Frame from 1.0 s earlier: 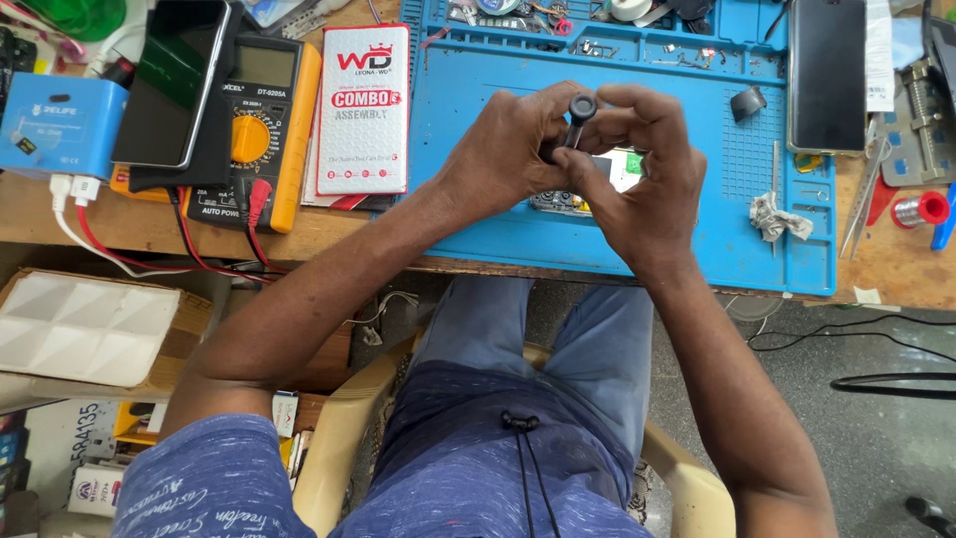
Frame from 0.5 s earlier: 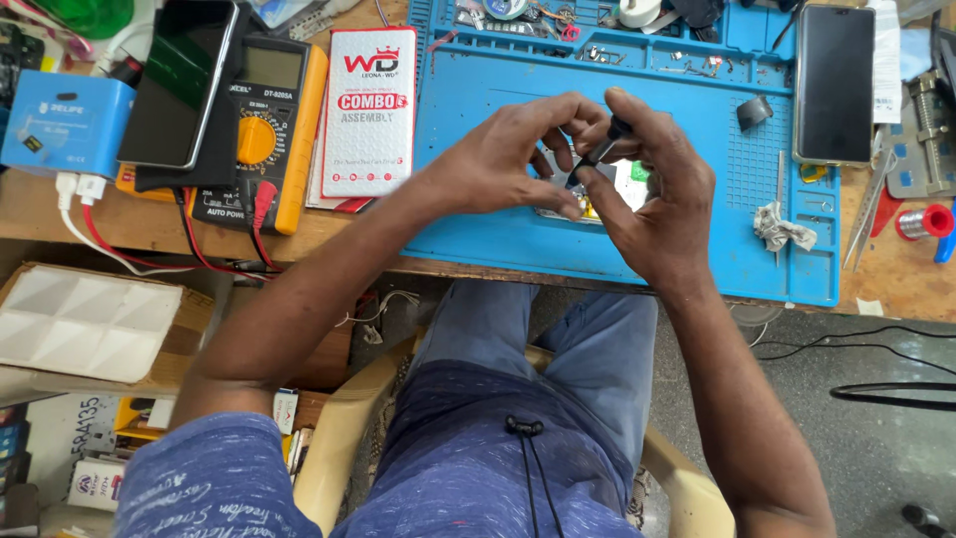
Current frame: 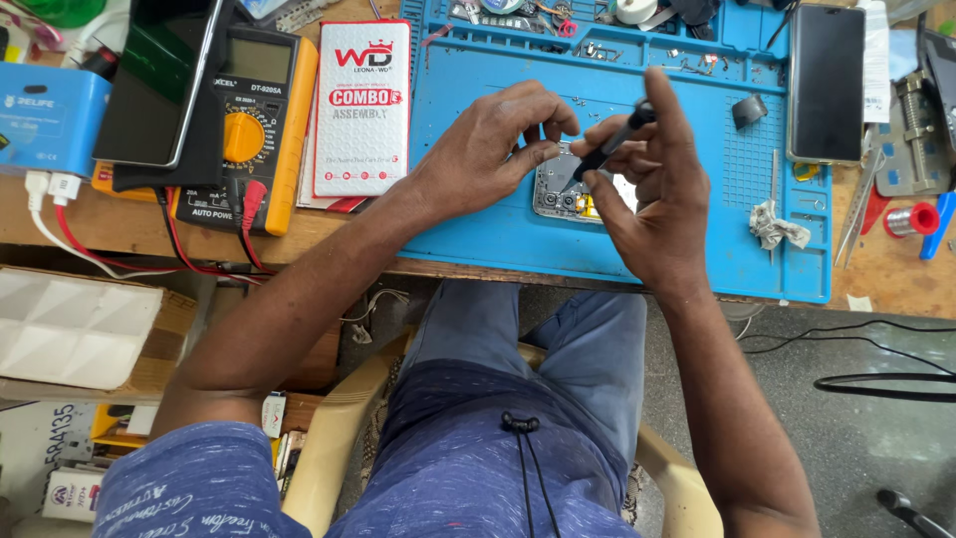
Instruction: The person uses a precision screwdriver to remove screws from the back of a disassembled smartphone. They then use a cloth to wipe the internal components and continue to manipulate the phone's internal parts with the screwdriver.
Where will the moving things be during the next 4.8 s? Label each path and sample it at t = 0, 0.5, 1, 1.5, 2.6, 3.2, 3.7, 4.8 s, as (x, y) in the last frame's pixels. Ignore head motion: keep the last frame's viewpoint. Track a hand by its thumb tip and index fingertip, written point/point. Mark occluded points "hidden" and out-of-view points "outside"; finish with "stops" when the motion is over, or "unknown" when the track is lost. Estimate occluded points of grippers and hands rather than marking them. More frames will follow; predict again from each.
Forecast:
black and silver precision screwdriver: (609, 146) (679, 116) (823, 186) (777, 194) (714, 176) (716, 177) (725, 186) (721, 177)
left hand: (560, 148)/(569, 129) (577, 171)/(571, 159) (594, 137)/(621, 103) (570, 216)/(602, 135) (685, 199)/(742, 130) (683, 225)/(739, 118) (673, 225)/(703, 146) (656, 189)/(683, 179)
right hand: (586, 172)/(655, 83) (639, 138)/(790, 60) (778, 194)/(949, 169) (742, 204)/(863, 160) (689, 183)/(727, 138) (696, 188)/(741, 130) (696, 197)/(751, 139) (681, 204)/(768, 131)

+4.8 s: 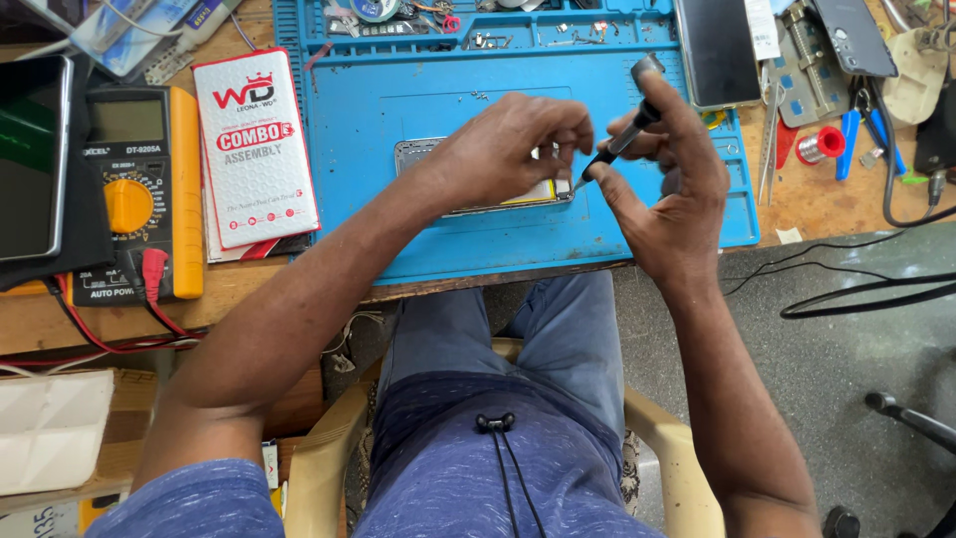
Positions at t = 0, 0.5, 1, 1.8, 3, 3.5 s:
black and silver precision screwdriver: (617, 143) (637, 138) (688, 125) (616, 150) (590, 155) (602, 143)
left hand: (566, 165)/(588, 150) (556, 187)/(556, 182) (505, 100)/(510, 105) (536, 198)/(555, 171) (596, 194)/(624, 102) (588, 202)/(596, 120)
right hand: (589, 177)/(647, 89) (611, 163)/(701, 77) (655, 158)/(780, 82) (589, 171)/(651, 99) (583, 155)/(602, 96) (602, 150)/(612, 96)

